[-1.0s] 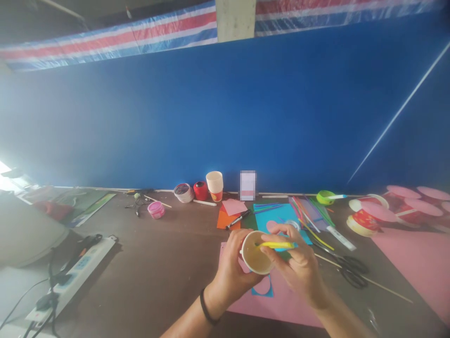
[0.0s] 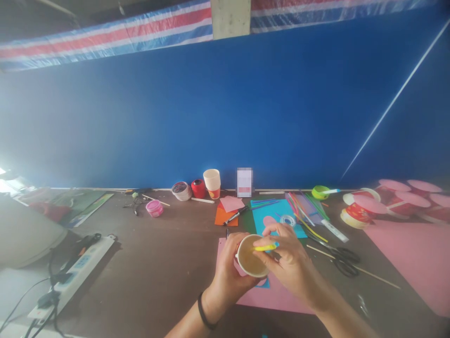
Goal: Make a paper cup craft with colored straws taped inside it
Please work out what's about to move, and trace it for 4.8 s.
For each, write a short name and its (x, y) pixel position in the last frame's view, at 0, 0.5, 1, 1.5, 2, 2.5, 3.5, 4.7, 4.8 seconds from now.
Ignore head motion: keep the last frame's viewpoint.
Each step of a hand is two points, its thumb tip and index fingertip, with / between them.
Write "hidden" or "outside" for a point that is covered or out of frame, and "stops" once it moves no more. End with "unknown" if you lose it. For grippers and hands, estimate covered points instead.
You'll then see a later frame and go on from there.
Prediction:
red and white paper cup: (251, 256) (255, 260) (252, 260) (257, 268) (256, 261) (259, 252) (268, 269) (252, 266) (251, 265)
bunch of yellow and blue straws: (264, 248) (271, 250) (271, 260) (276, 280) (267, 250) (264, 240) (271, 262) hidden hidden
left hand: (265, 272)/(255, 242) (268, 279)/(256, 241) (265, 281)/(252, 242) (268, 287)/(255, 245) (275, 294)/(262, 239) (261, 258)/(260, 237) (249, 244)/(265, 244) (249, 261)/(245, 254) (245, 255)/(244, 254)
right hand: (259, 248)/(255, 247) (263, 249)/(259, 249) (259, 257)/(257, 263) (274, 265)/(252, 263) (263, 254)/(261, 263) (271, 244)/(269, 236) (271, 288)/(259, 241) (265, 267)/(256, 268) (267, 264)/(265, 270)

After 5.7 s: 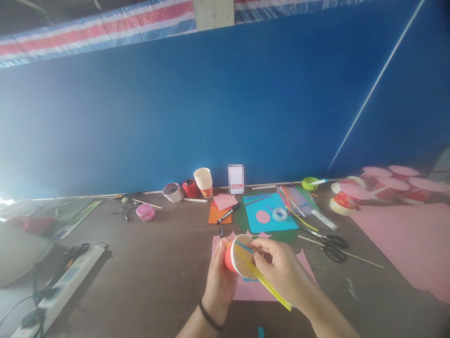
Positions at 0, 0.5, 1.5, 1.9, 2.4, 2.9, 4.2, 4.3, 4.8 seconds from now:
bunch of yellow and blue straws: (264, 280) (266, 280) (274, 296) (274, 297) (272, 294) (257, 270) (253, 256) (252, 250) (250, 250)
left hand: (225, 241)/(234, 246) (225, 242)/(232, 241) (227, 253)/(232, 251) (230, 249)/(235, 249) (233, 250)/(237, 251) (221, 239)/(230, 241) (224, 240)/(236, 243) (225, 241)/(237, 242) (225, 241)/(241, 239)
right hand: (257, 252)/(246, 250) (257, 252)/(246, 249) (251, 256)/(250, 273) (250, 254)/(243, 257) (252, 249)/(252, 264) (253, 251)/(249, 256) (250, 261)/(238, 252) (249, 262)/(238, 246) (248, 260)/(253, 279)

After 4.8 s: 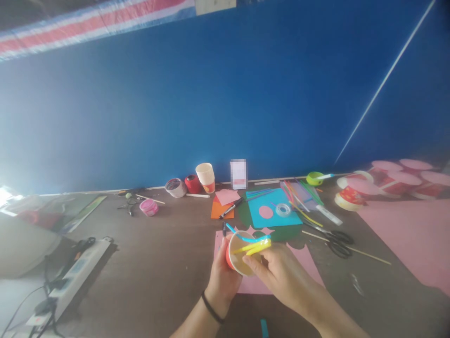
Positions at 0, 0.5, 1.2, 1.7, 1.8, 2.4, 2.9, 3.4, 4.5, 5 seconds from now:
bunch of yellow and blue straws: (253, 245) (257, 227) (251, 233) (250, 233) (249, 232) (247, 239) (250, 241) (253, 244) hidden (254, 229)
left hand: (227, 236)/(243, 234) (231, 232)/(251, 239) (254, 274)/(234, 223) (248, 270)/(234, 226) (248, 269)/(234, 227) (245, 265)/(233, 242) (247, 267)/(238, 243) (248, 265)/(244, 240) (253, 263)/(244, 227) (246, 259)/(247, 224)
right hand: (250, 255)/(256, 274) (249, 236)/(247, 247) (246, 241)/(244, 247) (244, 245)/(242, 250) (246, 242)/(242, 246) (246, 261)/(236, 252) (250, 267)/(240, 261) (245, 264)/(248, 276) unknown

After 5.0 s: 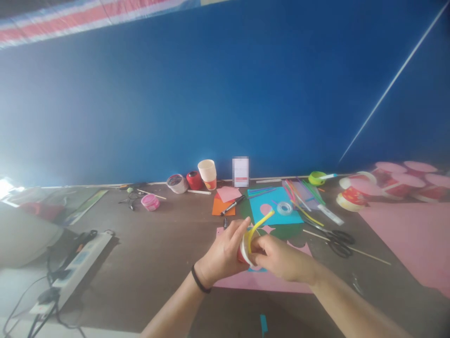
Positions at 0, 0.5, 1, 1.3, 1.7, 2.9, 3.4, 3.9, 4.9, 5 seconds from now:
red and white paper cup: (247, 249) (245, 246) (248, 270) (246, 269) (247, 269) (250, 271) (252, 271) (252, 275) (253, 266) (251, 259)
bunch of yellow and blue straws: (257, 226) (257, 224) (272, 229) (289, 236) (291, 238) (288, 240) (286, 237) (283, 238) (286, 235) (264, 236)
left hand: (248, 255)/(250, 220) (253, 268)/(252, 226) (255, 293)/(263, 235) (255, 283)/(265, 238) (254, 290)/(264, 239) (258, 307)/(267, 240) (261, 316)/(269, 242) (261, 321)/(275, 246) (265, 279)/(269, 241) (261, 268)/(262, 233)
right hand: (254, 257)/(255, 266) (260, 246)/(263, 259) (265, 265)/(264, 274) (260, 256)/(263, 271) (255, 258)/(252, 262) (260, 267)/(260, 282) (260, 273)/(261, 293) (259, 276)/(261, 298) (265, 245)/(254, 247) (272, 238)/(262, 229)

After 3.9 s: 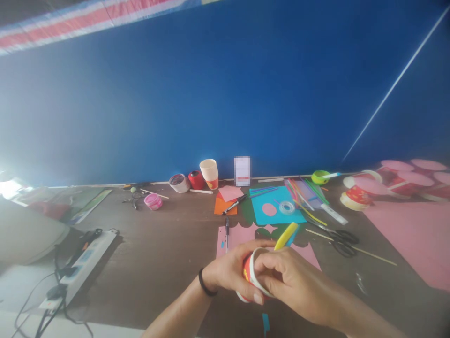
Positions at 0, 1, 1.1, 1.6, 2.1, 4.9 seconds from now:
red and white paper cup: (255, 274) (256, 265) (254, 258) (249, 242) (246, 233) (250, 237)
bunch of yellow and blue straws: (285, 238) (288, 234) (266, 236) (252, 211) (243, 205) (250, 209)
black-handled scissors: (340, 240) (340, 240) (340, 240) (340, 240) (329, 261) (335, 245)
long wooden skewer: (351, 247) (351, 247) (351, 247) (351, 247) (304, 238) hidden
left hand: (264, 320)/(277, 245) (267, 278)/(271, 240) (264, 267)/(264, 233) (253, 241)/(247, 215) (256, 230)/(241, 206) (260, 238)/(248, 215)
right hand: (261, 275)/(264, 297) (268, 245)/(256, 246) (274, 237)/(264, 228) (364, 245)/(367, 256) (327, 257)/(315, 246) (337, 237)/(332, 234)

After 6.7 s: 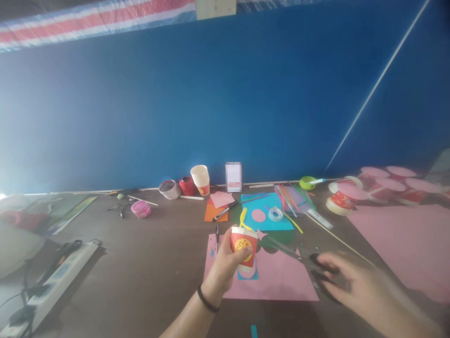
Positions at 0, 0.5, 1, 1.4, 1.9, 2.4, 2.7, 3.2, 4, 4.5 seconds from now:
red and white paper cup: (244, 250) (244, 254) (245, 254) (245, 256) (247, 259) (244, 256) (244, 257) (243, 255) (239, 272) (249, 287)
bunch of yellow and blue straws: (243, 220) (243, 223) (245, 224) (244, 222) (247, 225) (242, 223) (243, 223) (241, 222) (248, 235) (279, 231)
black-handled scissors: hidden (284, 253) (283, 254) (280, 259) (277, 256) (276, 254) (276, 254) (279, 275) (317, 245) (326, 256)
left hand: (253, 247)/(247, 233) (254, 253)/(248, 234) (254, 255)/(248, 235) (256, 257)/(246, 232) (260, 261)/(253, 237) (255, 257)/(242, 231) (255, 257)/(243, 232) (254, 257)/(239, 229) (235, 282)/(245, 236) (255, 302)/(264, 251)

